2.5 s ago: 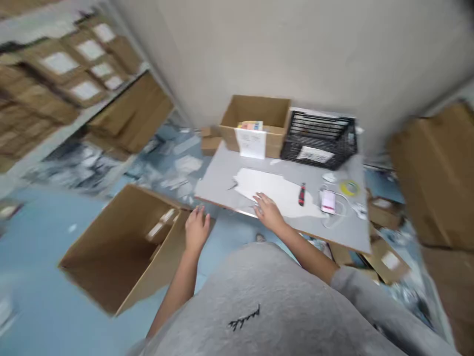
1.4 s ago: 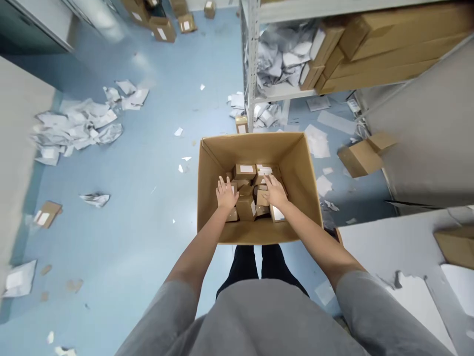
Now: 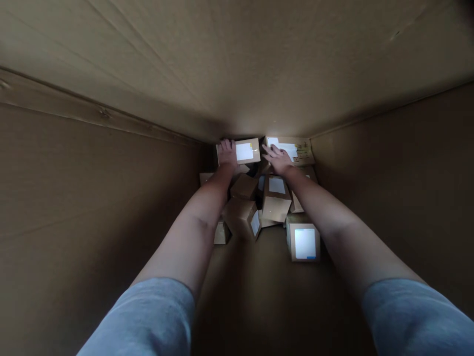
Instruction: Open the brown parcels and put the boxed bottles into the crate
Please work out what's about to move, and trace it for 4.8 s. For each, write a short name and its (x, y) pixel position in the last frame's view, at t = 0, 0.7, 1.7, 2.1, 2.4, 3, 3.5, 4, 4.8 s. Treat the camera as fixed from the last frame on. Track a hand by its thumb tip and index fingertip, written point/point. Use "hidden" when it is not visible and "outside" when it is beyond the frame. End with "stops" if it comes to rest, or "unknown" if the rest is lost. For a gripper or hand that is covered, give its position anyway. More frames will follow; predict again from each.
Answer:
small brown parcel with white label: (240, 151) (234, 157) (237, 155) (238, 156) (236, 154) (224, 157) hidden outside outside
long taped brown parcel: (289, 150) (287, 151) (295, 149) (298, 149) (294, 149) (302, 175) hidden hidden outside
left hand: (243, 165)/(233, 140) (241, 171)/(225, 149) (246, 163)/(228, 146) (248, 167)/(228, 145) (242, 166)/(224, 142) (237, 183)/(195, 142) unknown
right hand: (268, 167)/(261, 156) (268, 167)/(266, 150) (289, 172)/(290, 146) (284, 163)/(288, 139) (280, 167)/(278, 142) (265, 193)/(286, 137) unknown

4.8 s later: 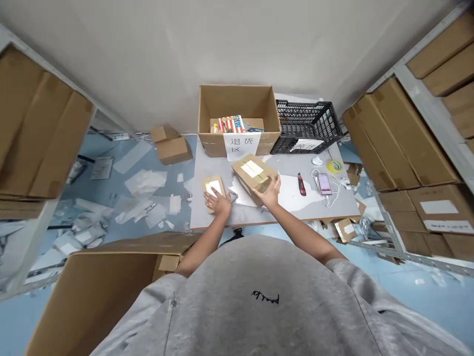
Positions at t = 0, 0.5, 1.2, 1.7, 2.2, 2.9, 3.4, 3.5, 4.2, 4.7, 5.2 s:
long taped brown parcel: (255, 177) (266, 180) (262, 182) (263, 182) (267, 179) (269, 178) (269, 178) (270, 178) (267, 181) (264, 170) (265, 172)
red and black utility knife: (301, 184) (301, 184) (301, 180) (299, 181) (291, 174) (263, 179) (266, 176) (272, 173) (294, 174) (288, 180) (292, 176)
left hand: (228, 194)/(211, 187) (252, 174)/(247, 171) (258, 187)/(239, 187) (259, 187)/(241, 188) (262, 184)/(248, 183) (263, 185)/(247, 183) (264, 186)/(248, 183) (265, 188)/(249, 183) (256, 177)/(247, 179) (253, 179)/(247, 174) unknown
right hand: (253, 187)/(268, 175) (276, 187)/(289, 176) (299, 184)/(302, 179) (299, 188)/(301, 183) (292, 176)/(287, 174) (261, 181)/(257, 177) (268, 178)/(263, 173) (274, 176)/(269, 170) (288, 171)/(289, 172) (282, 182)/(284, 180) (285, 176)/(286, 176)

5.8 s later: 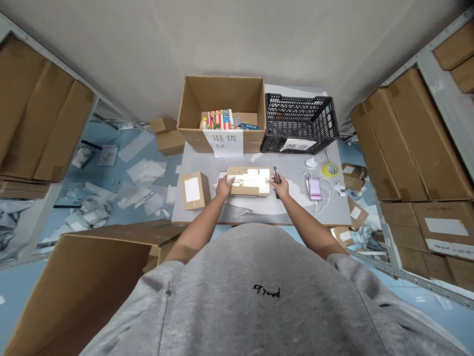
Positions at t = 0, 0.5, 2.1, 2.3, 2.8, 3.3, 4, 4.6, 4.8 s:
red and black utility knife: (276, 181) (274, 192) (275, 181) (279, 178) (274, 174) (244, 178) stops
left hand: (233, 178)/(229, 177) (239, 195)/(229, 181) (234, 178)/(226, 172) (234, 175)/(230, 176) (239, 181)/(231, 176) unknown
right hand: (269, 181)/(272, 177) (265, 193)/(270, 188) (269, 182)/(271, 178) (271, 178)/(273, 176) (270, 176)/(272, 173) (243, 178)/(239, 173) stops

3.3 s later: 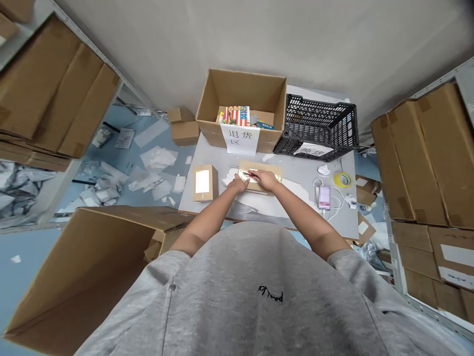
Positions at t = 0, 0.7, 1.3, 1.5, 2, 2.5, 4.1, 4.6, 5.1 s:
red and black utility knife: (254, 177) (251, 177) (253, 177) (253, 177) (266, 178) (286, 184) (284, 184) (284, 182) (287, 190)
right hand: (254, 177)/(250, 171) (249, 176)/(246, 170) (250, 177)/(248, 171) (252, 177)/(249, 172) (268, 180)/(262, 176) (285, 184)/(280, 181) (275, 186)/(282, 180) (277, 185)/(282, 180) (287, 184)/(285, 184)

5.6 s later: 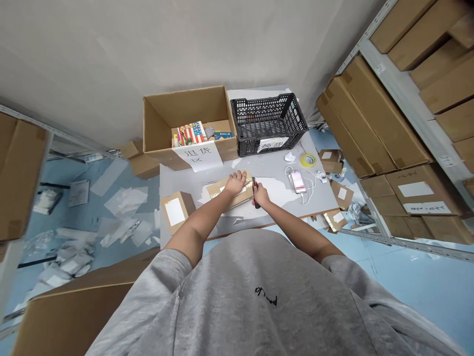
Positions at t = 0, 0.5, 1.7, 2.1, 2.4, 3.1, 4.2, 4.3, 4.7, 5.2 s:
red and black utility knife: (256, 191) (255, 191) (253, 188) (253, 188) (264, 189) (255, 178) (259, 192) stops
left hand: (248, 183)/(245, 172) (248, 182)/(244, 172) (248, 179)/(243, 172) (247, 178)/(244, 172) (248, 184)/(246, 173) (252, 199)/(248, 183) (256, 199)/(249, 187) (256, 199)/(250, 187) (254, 193)/(250, 189) (252, 191)/(250, 191)
right hand: (253, 185)/(253, 188) (255, 186)/(254, 188) (253, 185)/(253, 186) (251, 185)/(251, 187) (260, 181)/(260, 185) (248, 182)/(254, 178) (258, 193)/(255, 185) stops

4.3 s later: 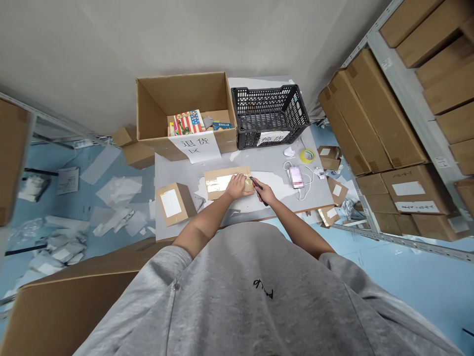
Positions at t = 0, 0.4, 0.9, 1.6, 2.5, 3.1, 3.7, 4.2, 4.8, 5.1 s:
red and black utility knife: (258, 187) (257, 187) (258, 188) (260, 191) (259, 192) (261, 185) (263, 189) (255, 179) (248, 178) (247, 182)
left hand: (254, 193)/(248, 181) (252, 187)/(248, 183) (251, 185)/(248, 185) (250, 184)/(248, 185) (249, 183)/(249, 186) (251, 182)/(248, 184) (251, 183)/(248, 177) (235, 198)/(234, 170) (230, 178)/(209, 178) (225, 178)/(220, 165)
right hand: (257, 188)/(254, 180) (257, 188)/(254, 179) (257, 190)/(255, 181) (258, 191)/(255, 182) (257, 191)/(255, 183) (258, 186)/(254, 177) (261, 188)/(259, 180) (251, 185)/(253, 181) (242, 186)/(247, 181) (237, 194)/(246, 185)

